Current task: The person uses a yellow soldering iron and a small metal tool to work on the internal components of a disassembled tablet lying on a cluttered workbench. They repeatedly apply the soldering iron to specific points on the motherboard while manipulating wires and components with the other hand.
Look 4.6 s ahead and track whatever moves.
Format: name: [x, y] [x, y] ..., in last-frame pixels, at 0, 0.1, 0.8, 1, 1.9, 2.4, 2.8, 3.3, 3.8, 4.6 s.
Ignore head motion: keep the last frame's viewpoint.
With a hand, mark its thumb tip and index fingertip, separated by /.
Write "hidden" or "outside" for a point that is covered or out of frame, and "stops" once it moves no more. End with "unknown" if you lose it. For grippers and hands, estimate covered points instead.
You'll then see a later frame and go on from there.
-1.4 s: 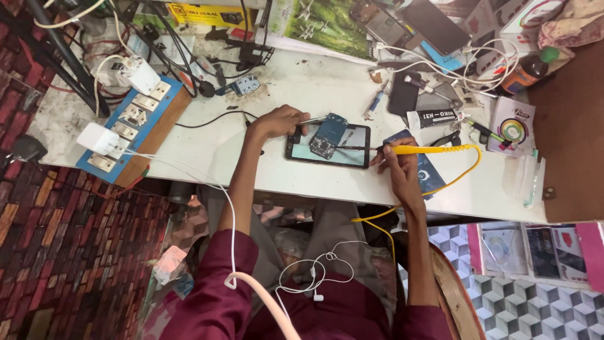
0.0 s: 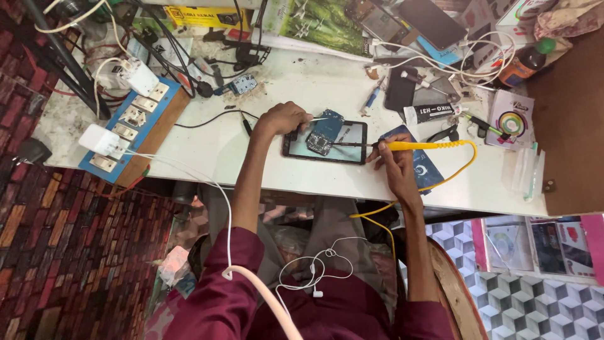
yellow soldering iron: [400, 145] [401, 146] [393, 152] [391, 151] [389, 166] [392, 162] [400, 146] [401, 153] stops
left hand: [312, 117]/[302, 130] [312, 116]/[303, 129] [305, 126]/[302, 132] [305, 130]/[304, 136] [304, 131]/[303, 138] [300, 133]/[300, 136] [302, 136]/[300, 142] [299, 137]/[299, 138] stops
right hand: [382, 144]/[387, 142] [383, 145]/[388, 142] [375, 150]/[374, 154] [375, 149]/[378, 150] [374, 161]/[379, 160] [377, 156]/[383, 155] [398, 145]/[395, 139] [397, 147]/[397, 145] stops

